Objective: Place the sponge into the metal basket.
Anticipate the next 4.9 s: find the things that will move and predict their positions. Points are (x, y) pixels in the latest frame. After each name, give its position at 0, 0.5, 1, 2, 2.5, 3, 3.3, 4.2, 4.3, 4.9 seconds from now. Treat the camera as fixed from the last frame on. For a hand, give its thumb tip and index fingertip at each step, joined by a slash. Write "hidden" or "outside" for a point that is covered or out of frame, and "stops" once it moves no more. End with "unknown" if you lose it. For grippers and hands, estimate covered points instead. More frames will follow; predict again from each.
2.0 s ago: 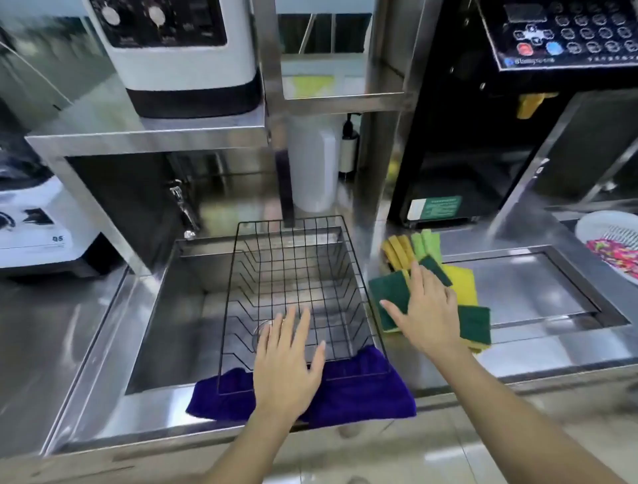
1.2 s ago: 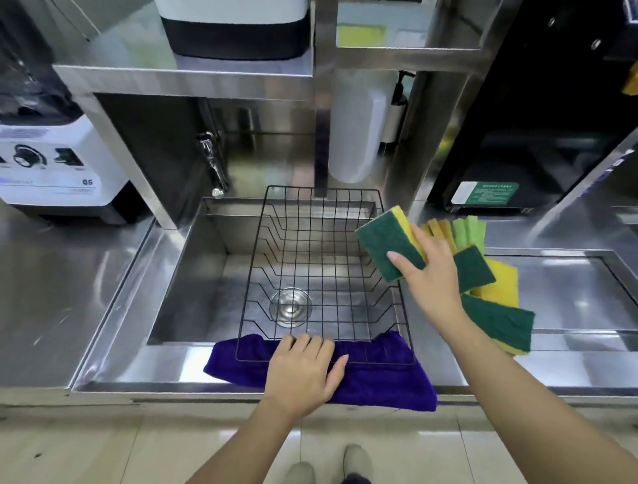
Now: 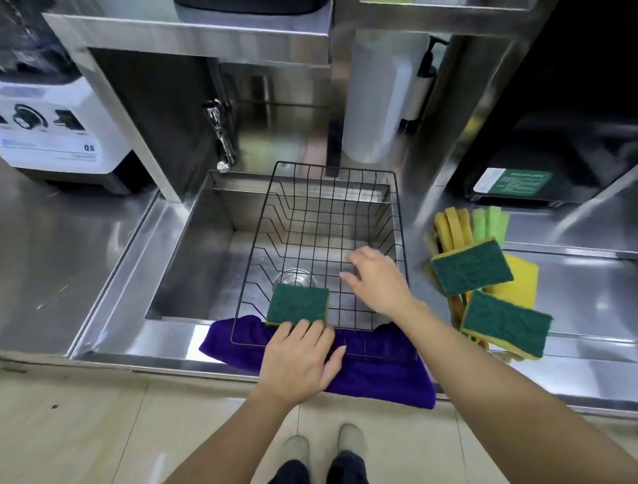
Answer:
green and yellow sponge: (472, 267) (461, 269) (462, 239) (302, 264) stops
green and yellow sponge: (506, 324) (506, 324) (506, 324) (506, 324) (506, 324) (506, 324) (482, 330) (436, 239) (401, 235) (333, 219)
left hand: (340, 338)/(323, 329) (339, 337)/(321, 331) (339, 337)/(320, 334) (342, 339)/(325, 332) (340, 337)/(323, 333) (360, 341)/(341, 329) (386, 340)/(358, 337) (339, 345)/(324, 315) (339, 344)/(323, 314) (343, 345)/(321, 325)
right hand: (342, 268)/(344, 253) (450, 278)/(464, 238) (449, 219)/(464, 194) (313, 257)/(327, 253) (321, 263)/(324, 253) (399, 246)/(401, 231) (471, 293)/(508, 278) (452, 232)/(472, 229) (416, 227)/(435, 222) (350, 215)/(359, 223)

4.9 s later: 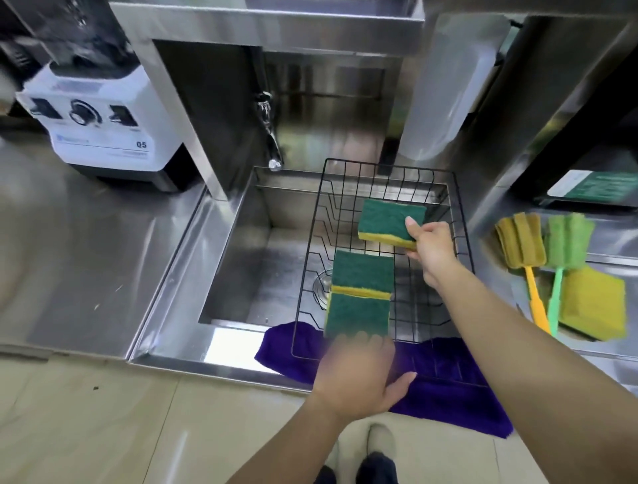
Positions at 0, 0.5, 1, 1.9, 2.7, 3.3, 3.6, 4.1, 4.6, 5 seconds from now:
green and yellow sponge: (391, 223) (361, 238) stops
yellow sponge with dark green pad: (592, 302) (592, 302) (592, 302) (593, 296) (607, 217) (413, 202) (388, 203) (374, 207) (362, 210) (365, 210)
left hand: (410, 364)/(381, 338) (409, 363)/(381, 341) (407, 360)/(378, 342) (472, 373)/(434, 359) (423, 339)/(386, 337) (394, 334)/(369, 337) (394, 335)/(371, 340) (393, 334)/(372, 341) stops
right hand: (408, 218)/(417, 227) (373, 235)/(383, 223) (417, 232)/(425, 215) (574, 298)/(594, 325) (575, 244)/(615, 231) (425, 197)/(420, 190) (395, 202)/(398, 188) (381, 221)/(393, 200) (369, 220)/(383, 192) (404, 224)/(407, 216)

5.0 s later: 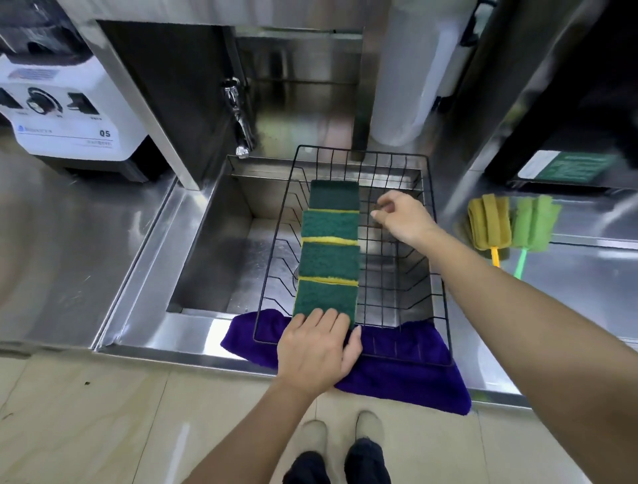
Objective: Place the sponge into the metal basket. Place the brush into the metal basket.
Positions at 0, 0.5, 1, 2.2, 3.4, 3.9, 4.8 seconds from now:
green sponge brush: (525, 247) (525, 247) (519, 256) (385, 241) (370, 243) stops
yellow sponge brush with orange handle: (494, 247) (494, 247) (494, 247) (494, 247) (494, 247) (508, 246) (394, 237)
left hand: (353, 314)/(334, 328) (428, 343)/(396, 338) (429, 343)/(397, 339) (394, 325)/(374, 334) stops
right hand: (373, 209)/(377, 201) (520, 232)/(543, 227) (510, 276)/(514, 284) (382, 247)/(383, 258) (484, 233)/(496, 233) (501, 271)/(505, 281) (392, 265)/(395, 264)

